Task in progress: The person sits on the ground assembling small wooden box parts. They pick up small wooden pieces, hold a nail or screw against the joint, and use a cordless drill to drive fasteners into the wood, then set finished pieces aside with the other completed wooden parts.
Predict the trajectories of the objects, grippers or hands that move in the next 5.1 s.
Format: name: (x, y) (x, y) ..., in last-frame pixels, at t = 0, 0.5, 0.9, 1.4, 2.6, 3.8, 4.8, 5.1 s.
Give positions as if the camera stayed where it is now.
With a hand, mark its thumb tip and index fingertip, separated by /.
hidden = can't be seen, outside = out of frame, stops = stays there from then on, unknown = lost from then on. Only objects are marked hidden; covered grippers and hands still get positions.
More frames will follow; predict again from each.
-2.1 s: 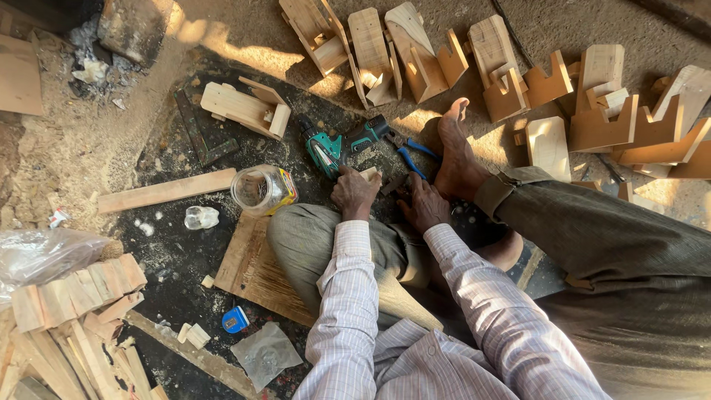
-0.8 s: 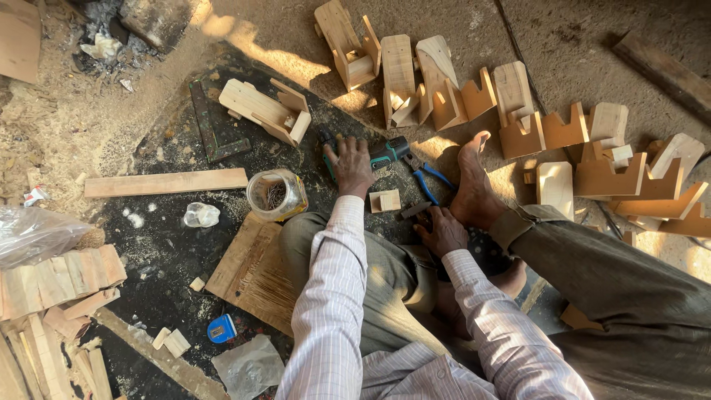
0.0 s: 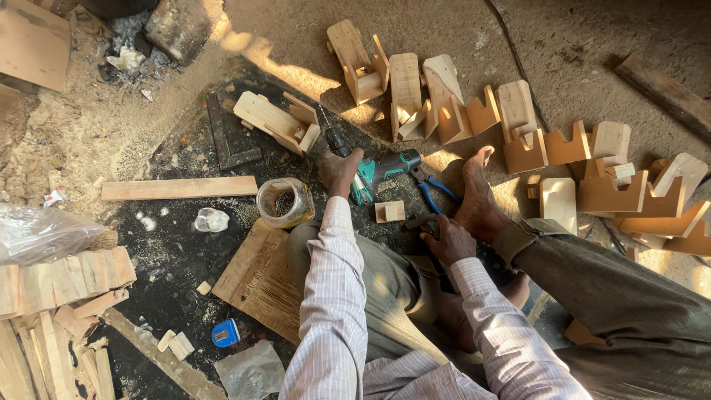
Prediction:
teal cordless drill: (364, 172) (387, 205) (438, 193) (482, 219) (445, 196) (434, 193) stops
small wooden box piece: (390, 211) (390, 211) (390, 211) (401, 202) stops
left hand: (359, 152)/(342, 161) (393, 169)/(374, 174) (394, 171)/(387, 177) (395, 206)/(392, 190) (403, 211)/(397, 190) (403, 209)/(397, 191) (408, 210)/(402, 188) (413, 205)/(401, 192)
right hand: (422, 236)/(435, 218) (407, 216)/(409, 172) (434, 218)/(456, 168) (461, 237)/(464, 218) (441, 223)/(472, 155) (431, 223)/(431, 208) (442, 216)/(438, 194) (440, 221)/(439, 204)

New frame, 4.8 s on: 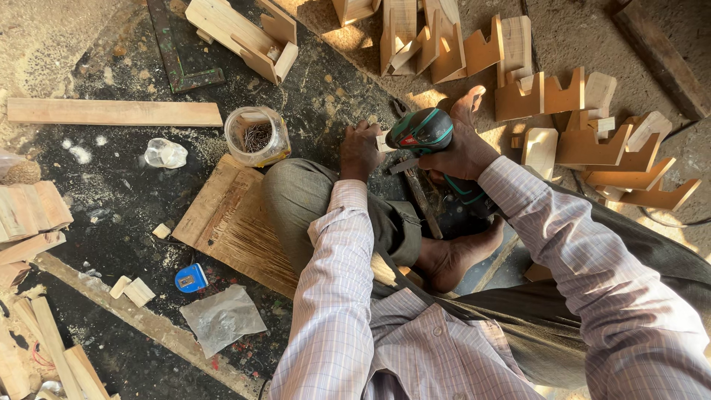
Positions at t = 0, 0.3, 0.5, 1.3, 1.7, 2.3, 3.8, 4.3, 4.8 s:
teal cordless drill: (423, 132) (418, 133) (414, 133) (408, 135) (400, 137) stops
right hand: (422, 162)/(421, 138) (420, 167)/(420, 149) (416, 167)/(418, 145) (412, 171)/(410, 143) (406, 170)/(406, 140) (397, 174)/(384, 120) stops

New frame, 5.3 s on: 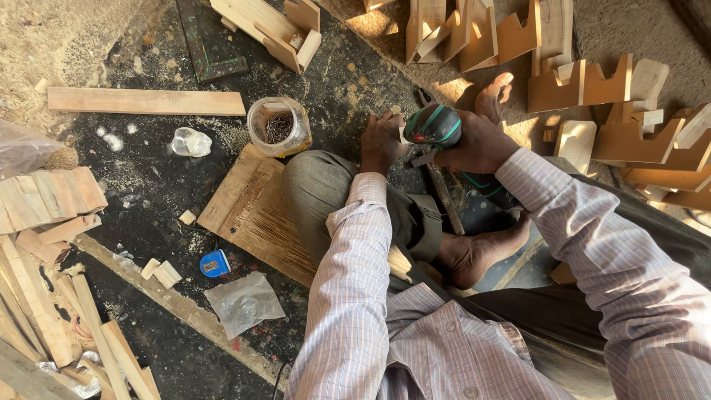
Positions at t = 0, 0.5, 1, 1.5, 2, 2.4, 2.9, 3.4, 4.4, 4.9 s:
teal cordless drill: (435, 127) (449, 122) (446, 122) (425, 113) (366, 131) (358, 130) (358, 129) (366, 129) stops
left hand: (409, 142)/(401, 126) (406, 144)/(399, 125) (411, 143)/(397, 128) (389, 125)/(376, 118) (369, 115)/(363, 118) (354, 107)/(350, 112) (350, 108)/(339, 107) (293, 139)/(293, 119) (291, 137)/(286, 132) (279, 135)/(275, 136)
right hand: (437, 161)/(434, 135) (447, 158)/(446, 127) (445, 158)/(447, 144) (424, 153)/(424, 85) (376, 163)/(379, 115) (369, 173)/(373, 134) (369, 169)/(369, 143) (366, 167)/(369, 147) (363, 173)/(365, 156) (358, 174)/(361, 157)

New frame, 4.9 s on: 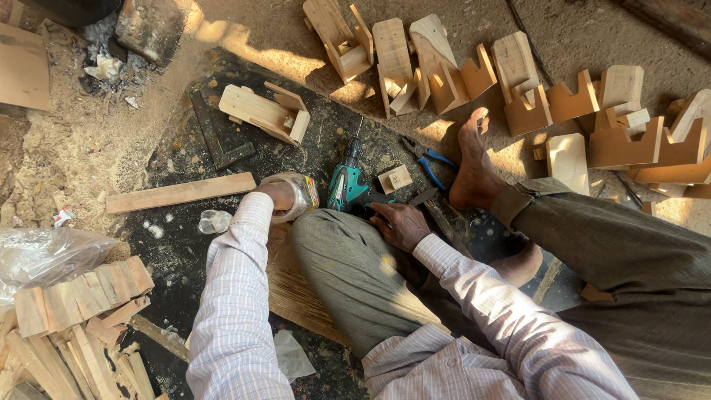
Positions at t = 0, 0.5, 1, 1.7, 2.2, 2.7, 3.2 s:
left hand: (297, 197)/(294, 198) (276, 198)/(271, 207) (363, 176)/(365, 167) (389, 176)/(389, 171) (395, 180)/(393, 177) (394, 180)/(394, 177) (390, 182)/(397, 180)
right hand: (371, 220)/(372, 204) (401, 198)/(405, 185) (407, 202)/(408, 174) (424, 207)/(421, 191) (434, 232)/(442, 213) (435, 230)/(445, 215) (430, 217)/(445, 204)

